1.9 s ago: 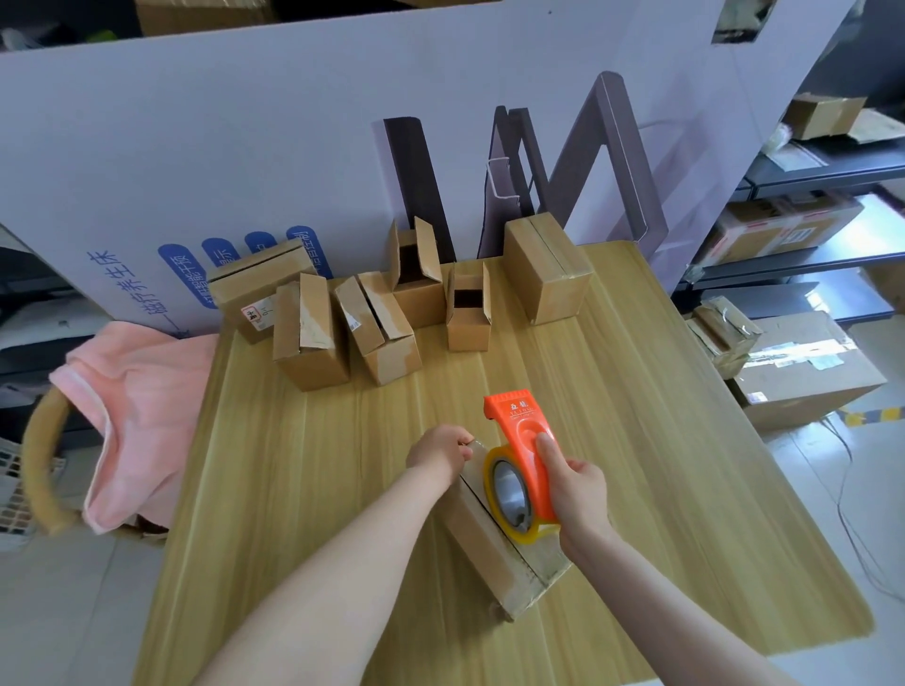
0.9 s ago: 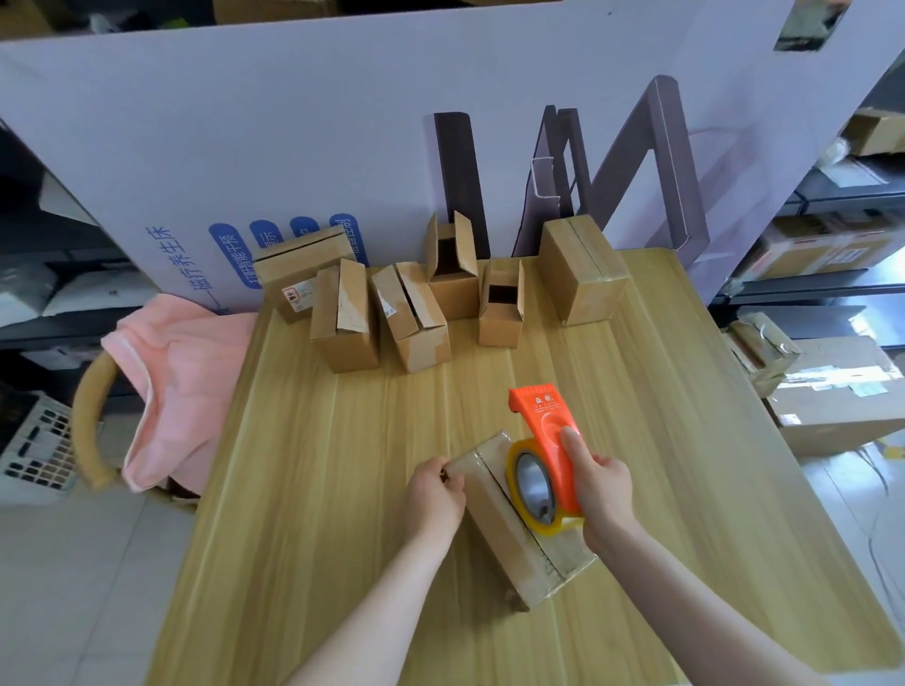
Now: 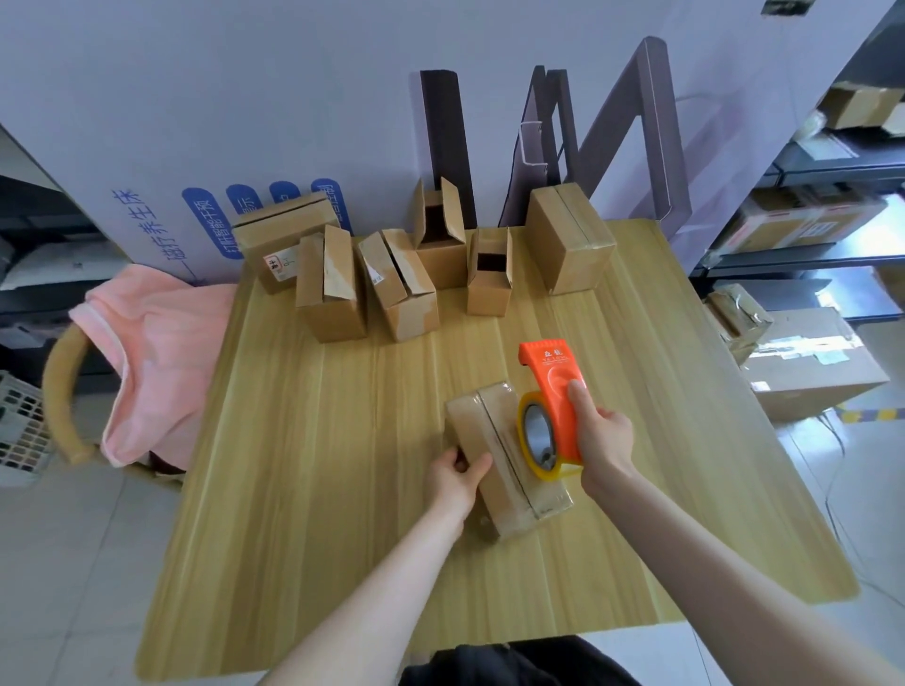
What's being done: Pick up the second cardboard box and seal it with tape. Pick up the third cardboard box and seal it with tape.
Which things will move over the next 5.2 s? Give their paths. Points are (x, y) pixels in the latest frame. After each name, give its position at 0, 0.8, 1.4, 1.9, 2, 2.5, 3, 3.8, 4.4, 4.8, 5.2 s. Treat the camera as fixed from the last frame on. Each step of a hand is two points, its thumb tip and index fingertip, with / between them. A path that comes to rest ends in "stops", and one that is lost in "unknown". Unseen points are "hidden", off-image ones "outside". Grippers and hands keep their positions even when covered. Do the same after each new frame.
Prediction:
orange tape dispenser: (552, 407) (556, 405) (553, 403) (620, 386) (635, 384) (692, 285) (648, 264) (538, 411) (477, 462) stops
long cardboard box: (505, 460) (502, 455) (505, 454) (520, 397) (537, 383) (598, 300) stops
small cardboard box: (489, 276) (489, 276) (489, 276) (489, 276) (489, 276) (489, 276) (506, 255) (458, 463) (426, 500) stops
left hand: (488, 454)/(473, 448) (481, 516)/(484, 526) (507, 501)/(497, 482) (516, 431)/(506, 428) (530, 411)/(521, 407) (608, 316)/(586, 318) (513, 270)/(467, 242) (429, 479)/(467, 458) (407, 438)/(417, 436) (429, 411)/(430, 427) (431, 422)/(426, 427)
right hand: (572, 381)/(564, 420) (576, 380)/(564, 417) (571, 381)/(562, 419) (645, 369)/(626, 402) (661, 367)/(642, 403) (715, 270)/(701, 299) (671, 248)/(665, 275) (558, 390)/(552, 425) (482, 444)/(491, 470) stops

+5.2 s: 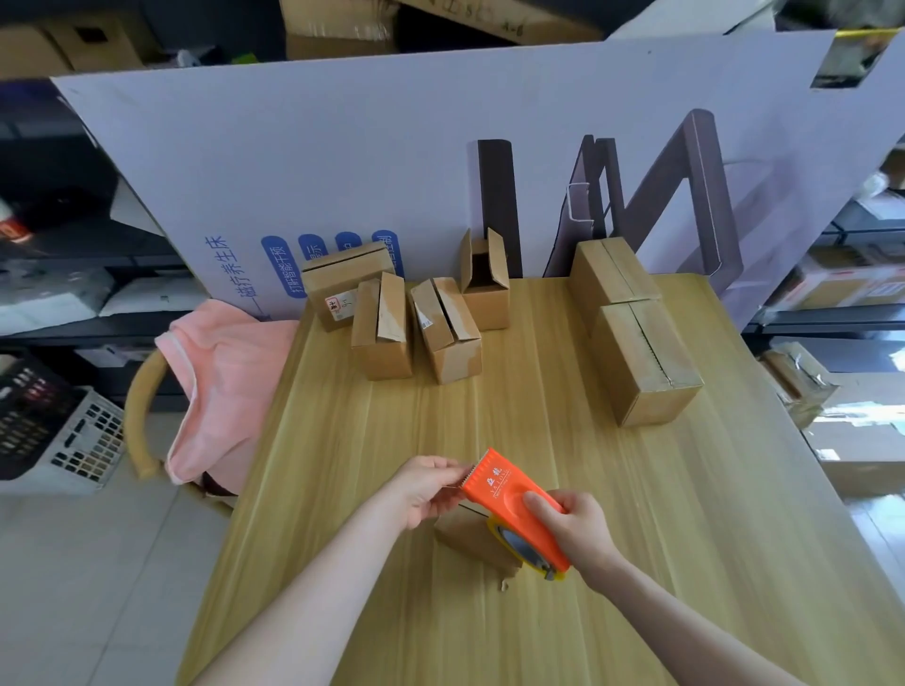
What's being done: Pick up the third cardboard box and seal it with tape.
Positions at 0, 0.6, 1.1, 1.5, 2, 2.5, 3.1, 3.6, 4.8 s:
orange tape dispenser: (516, 512) (498, 502) (492, 505) (514, 515) (523, 506) (542, 515) (530, 523) (535, 513) (520, 533)
small cardboard box: (472, 535) (472, 535) (472, 535) (472, 535) (472, 535) (472, 535) (472, 535) (472, 535) (466, 563)
left hand: (473, 467)/(468, 472) (435, 474)/(452, 469) (418, 477)/(436, 469) (425, 485)/(428, 489) (419, 496)/(424, 506) (422, 524)/(428, 535) (425, 522)/(430, 531) (422, 513)/(427, 522) (434, 555)/(437, 555)
right hand: (523, 494)/(527, 517) (505, 490)/(519, 518) (494, 489)/(522, 517) (509, 496)/(535, 517) (506, 482)/(541, 502) (519, 486)/(552, 503) (518, 506)/(545, 518) (513, 487)/(544, 501) (505, 514)/(535, 511)

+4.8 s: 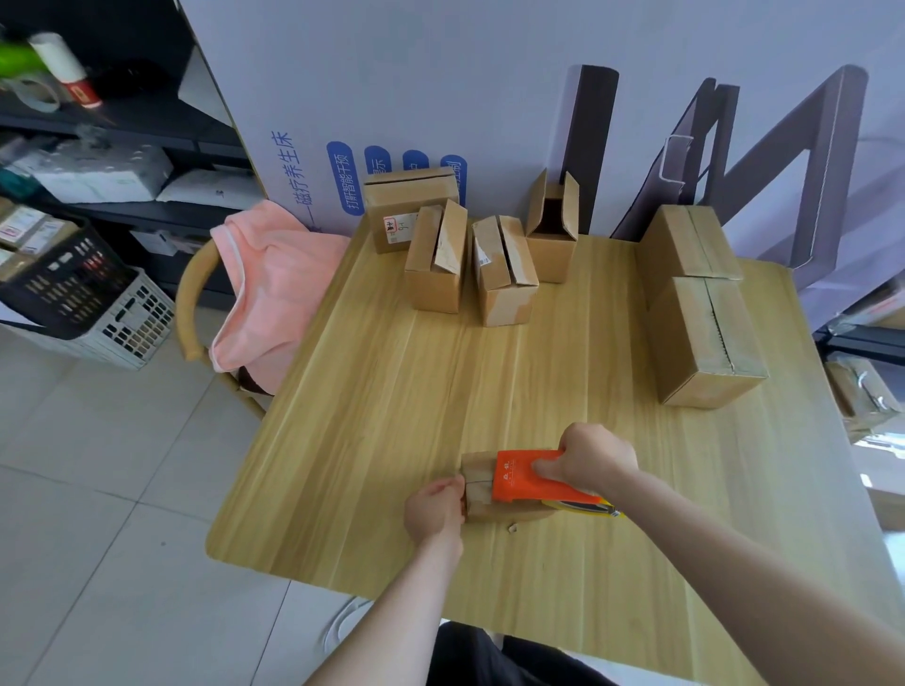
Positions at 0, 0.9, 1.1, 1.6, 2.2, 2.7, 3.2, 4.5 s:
orange tape dispenser: (549, 480) (546, 480) (550, 479) (577, 482) (637, 493) (615, 490) (621, 479) (634, 446)
small cardboard box: (499, 492) (508, 491) (511, 486) (516, 468) (526, 468) (534, 474) (522, 469) (521, 487)
left hand: (457, 482)/(460, 483) (468, 452)/(467, 449) (479, 425)/(487, 444) (478, 421)/(489, 438) (472, 421)/(486, 442) (535, 440)/(523, 441) (545, 441)/(533, 460) (588, 380)/(603, 390)
right hand: (538, 458)/(566, 463) (538, 458)/(570, 469) (541, 458)/(575, 473) (573, 462)/(600, 483) (630, 481)/(651, 493) (608, 471)/(633, 483) (598, 449)/(625, 454) (653, 443)/(647, 456)

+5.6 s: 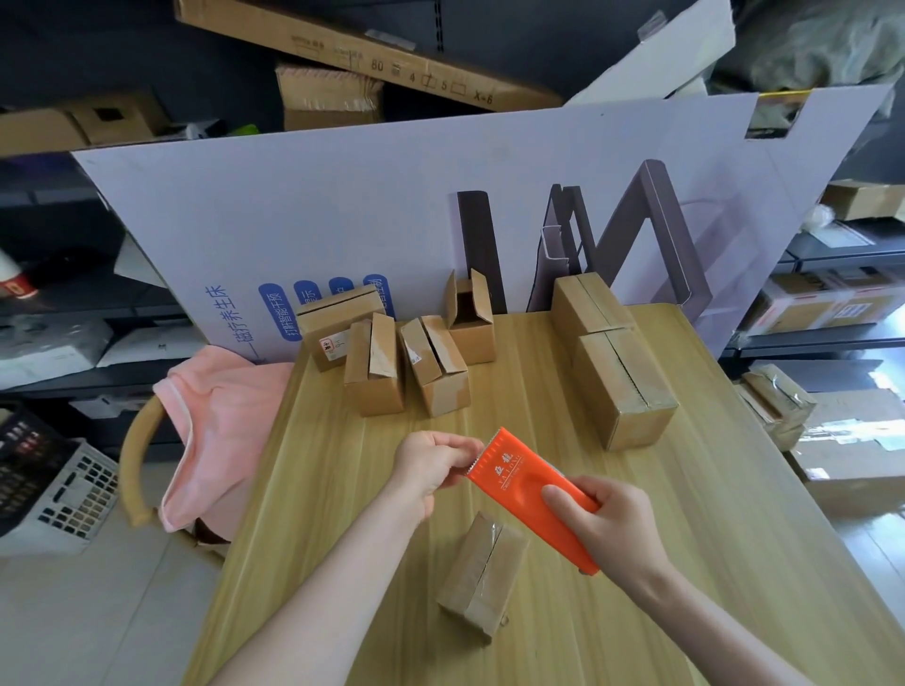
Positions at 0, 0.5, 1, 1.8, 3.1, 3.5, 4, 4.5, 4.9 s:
orange tape dispenser: (533, 498) (603, 532) (612, 554) (570, 551) (548, 521) (537, 522) (542, 526) (548, 527) (552, 530)
small cardboard box: (482, 573) (482, 573) (482, 573) (487, 568) (501, 569) (504, 574) (512, 576) (510, 574) (506, 572)
left hand: (478, 453)/(480, 450) (443, 447)/(443, 447) (471, 485)/(467, 487) (459, 508)/(439, 513) (471, 540)/(474, 546) (473, 534)/(484, 523) (486, 523)/(493, 505) (489, 523)/(494, 516) (490, 500)/(510, 475)
right hand: (547, 493)/(555, 513) (605, 522)/(619, 539) (606, 533)/(634, 556) (568, 531)/(598, 553) (567, 497)/(568, 539) (555, 492)/(556, 533) (564, 497)/(560, 539) (572, 499)/(564, 539) (579, 506)/(578, 549)

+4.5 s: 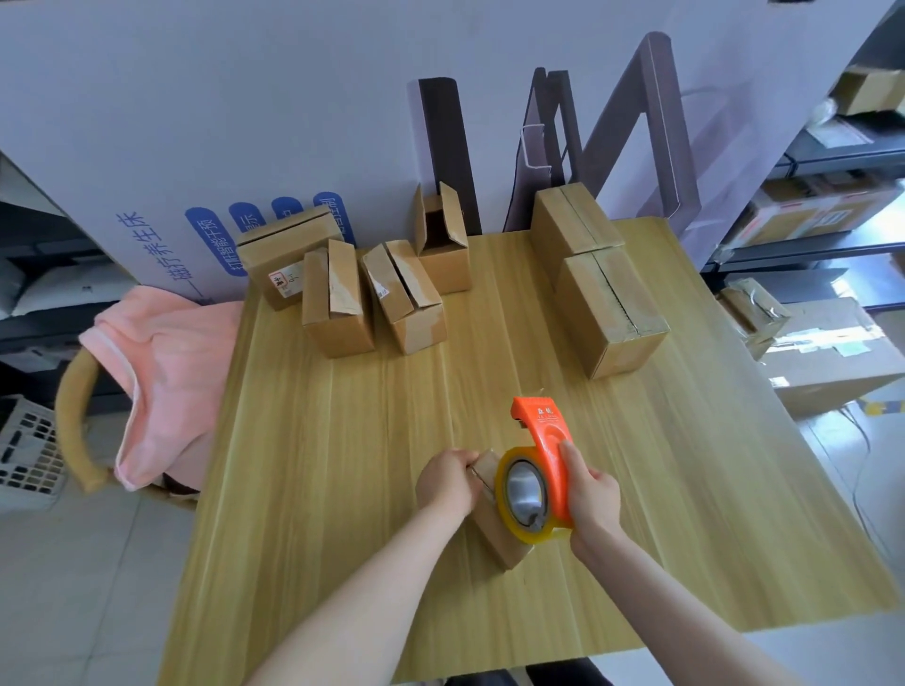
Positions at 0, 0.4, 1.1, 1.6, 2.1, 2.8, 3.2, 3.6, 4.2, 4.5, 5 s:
orange tape dispenser: (537, 468) (542, 471) (537, 472) (535, 471) (528, 470) (599, 473) (561, 473) (544, 478) (561, 483) (616, 528) (581, 517)
small cardboard box: (498, 515) (495, 514) (500, 519) (493, 511) (491, 509) (493, 496) (472, 511) stops
left hand: (473, 465)/(479, 456) (474, 442)/(494, 414) (477, 457)/(485, 476) (459, 494)/(444, 492) (433, 510)/(448, 476) (498, 481)/(471, 464) (494, 412)/(496, 421) (484, 418)/(490, 428) (467, 426)/(477, 416) (456, 435)/(466, 426) (467, 450)/(469, 449)
right hand: (562, 439)/(553, 479) (570, 446)/(569, 489) (561, 444)/(555, 487) (559, 442)/(550, 482) (546, 442)/(546, 486) (620, 452)/(616, 495) (577, 467)/(578, 484) (557, 470)/(561, 484) (572, 468)/(589, 494) (621, 508)/(640, 541) (581, 494)/(610, 526)

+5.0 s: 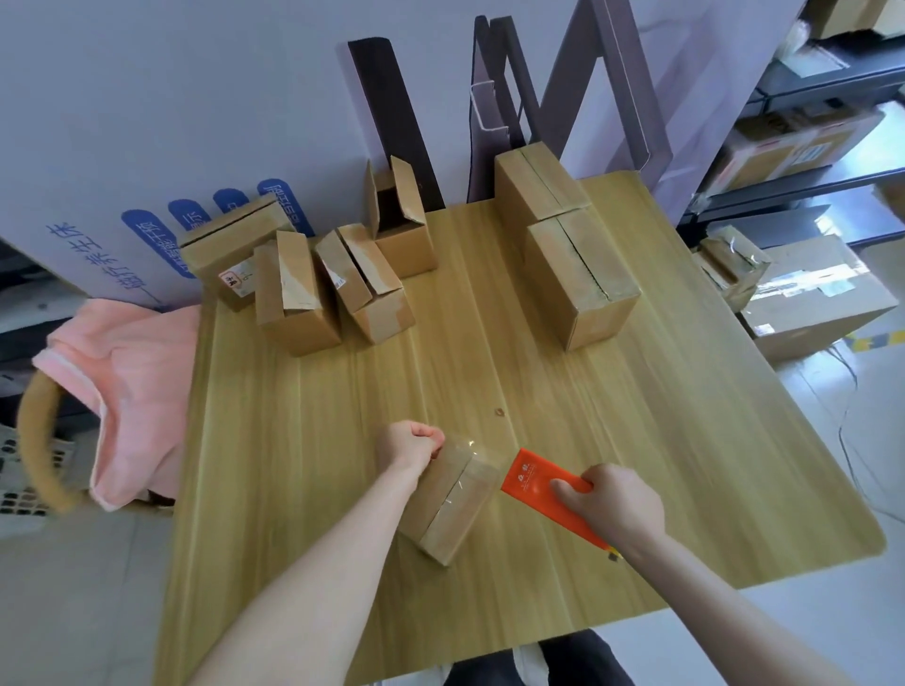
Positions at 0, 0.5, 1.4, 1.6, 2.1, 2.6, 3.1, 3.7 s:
orange tape dispenser: (559, 498) (540, 486) (539, 456) (545, 444) (521, 453) (537, 454) stops
small cardboard box: (451, 499) (451, 504) (472, 496) (488, 495) (491, 516) (489, 510) (487, 510) (483, 501)
left hand: (441, 438)/(442, 438) (417, 435)/(411, 422) (434, 463)/(445, 478) (446, 467)/(463, 483) (470, 450)/(473, 442) (465, 447)/(472, 438) (461, 448)/(472, 443) (412, 481)/(411, 478)
right hand: (556, 474)/(589, 504) (544, 465)/(575, 487) (546, 435)/(570, 468) (558, 419)/(570, 467) (540, 423)/(544, 469) (568, 427)/(566, 474) (568, 432)/(556, 474) (565, 430)/(559, 476)

